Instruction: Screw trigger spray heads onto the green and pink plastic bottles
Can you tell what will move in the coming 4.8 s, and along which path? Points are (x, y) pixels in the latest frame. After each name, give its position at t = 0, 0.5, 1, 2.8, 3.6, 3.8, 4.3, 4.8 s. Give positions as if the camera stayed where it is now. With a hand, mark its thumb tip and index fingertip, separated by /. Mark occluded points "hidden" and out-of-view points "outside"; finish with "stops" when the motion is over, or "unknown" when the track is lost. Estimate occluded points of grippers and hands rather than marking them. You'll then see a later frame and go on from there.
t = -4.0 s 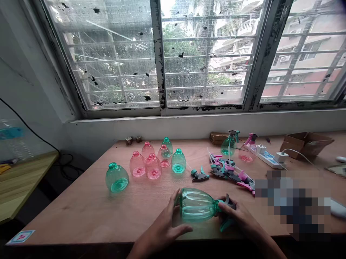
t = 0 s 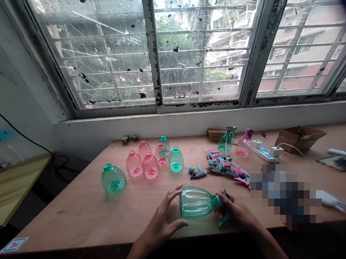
green plastic bottle: (197, 203) (199, 205) (202, 208) (180, 220) (231, 148) (241, 145) (239, 153) (239, 153)
green and grey trigger spray head: (224, 204) (225, 203) (229, 208) (215, 219) (264, 134) (254, 129) (249, 139) (249, 139)
left hand: (187, 222)/(183, 191) (193, 233)/(183, 191) (187, 230)/(193, 208) (160, 204)/(168, 198) (192, 212)/(195, 206) (197, 223)/(202, 217) (196, 224)/(201, 223) (195, 222)/(201, 223)
right hand: (218, 194)/(218, 204) (218, 194)/(216, 201) (222, 201)/(218, 205) (214, 216)/(203, 207) (227, 150)/(239, 139) (232, 144)/(249, 136) (235, 153)/(243, 143) unknown

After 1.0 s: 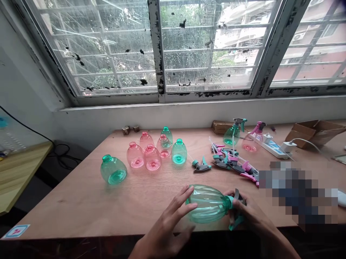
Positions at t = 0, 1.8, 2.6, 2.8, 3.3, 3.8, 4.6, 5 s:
green plastic bottle: (207, 204) (183, 218) (242, 141) (251, 138) (247, 147) stops
green and grey trigger spray head: (236, 206) (225, 221) (286, 126) (268, 121) (261, 132) stops
left hand: (190, 227)/(198, 206) (161, 202)/(170, 194) (196, 209)/(199, 201) (200, 219)/(206, 214) (199, 220)/(205, 219) (197, 217)/(204, 218) (196, 215)/(201, 205) (161, 160)/(157, 147)
right hand: (229, 198)/(223, 201) (222, 217)/(208, 205) (236, 144)/(250, 132) (240, 137)/(259, 128) (241, 147)/(250, 136) unknown

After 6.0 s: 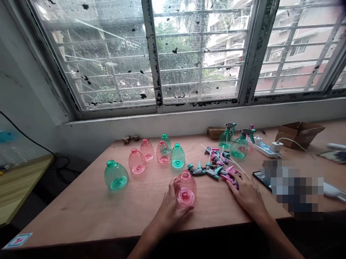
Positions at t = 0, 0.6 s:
left hand: (190, 207)/(179, 177) (180, 196)/(173, 173)

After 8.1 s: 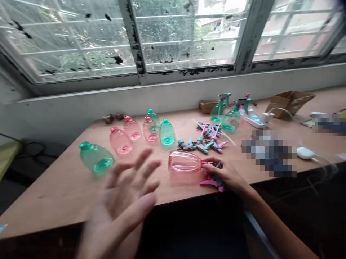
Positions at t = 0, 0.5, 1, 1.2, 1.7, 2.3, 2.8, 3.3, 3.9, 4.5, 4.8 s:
pink plastic bottle: (185, 163) (186, 164) (186, 165) (185, 164) (185, 166) (183, 171) (179, 171) (176, 173) (175, 172) (178, 172) (178, 175)
pink and grey trigger spray head: (216, 175) (216, 178) (216, 178) (215, 177) (214, 178) (214, 178) (209, 170) (206, 169) (205, 174) stops
left hand: (155, 191)/(137, 165) (178, 211)/(162, 192) (194, 230)/(170, 206) outside/(213, 242) (168, 174)/(166, 174) (169, 177)/(165, 160) (182, 187)/(163, 157) (174, 182)/(160, 159) (179, 186)/(159, 157) (180, 190)/(159, 158) (181, 192)/(163, 159)
right hand: (205, 167)/(202, 165) (204, 167)/(201, 166) (204, 168)/(201, 166) (204, 168)/(202, 166) (204, 168)/(201, 165) (203, 169)/(200, 167) (202, 165)/(197, 160) (196, 168)/(196, 169) (195, 172)/(197, 171) (199, 173)/(199, 170) (198, 175)/(198, 172)

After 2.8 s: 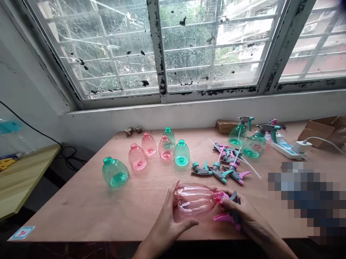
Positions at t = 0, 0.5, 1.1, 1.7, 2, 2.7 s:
left hand: (198, 224)/(179, 181) (188, 213)/(175, 182) (195, 221)/(174, 179) (195, 226)/(174, 181) stops
right hand: (222, 200)/(216, 191) (214, 202)/(214, 201) (214, 209)/(215, 206) (218, 209)/(217, 204) (217, 212)/(216, 205) (218, 215)/(217, 209)

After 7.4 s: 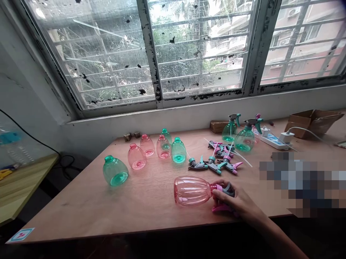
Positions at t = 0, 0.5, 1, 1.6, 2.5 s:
right hand: (214, 191)/(212, 189) (213, 191)/(212, 188) (214, 190)/(212, 187) (209, 185)/(211, 187) (209, 190)/(209, 188)

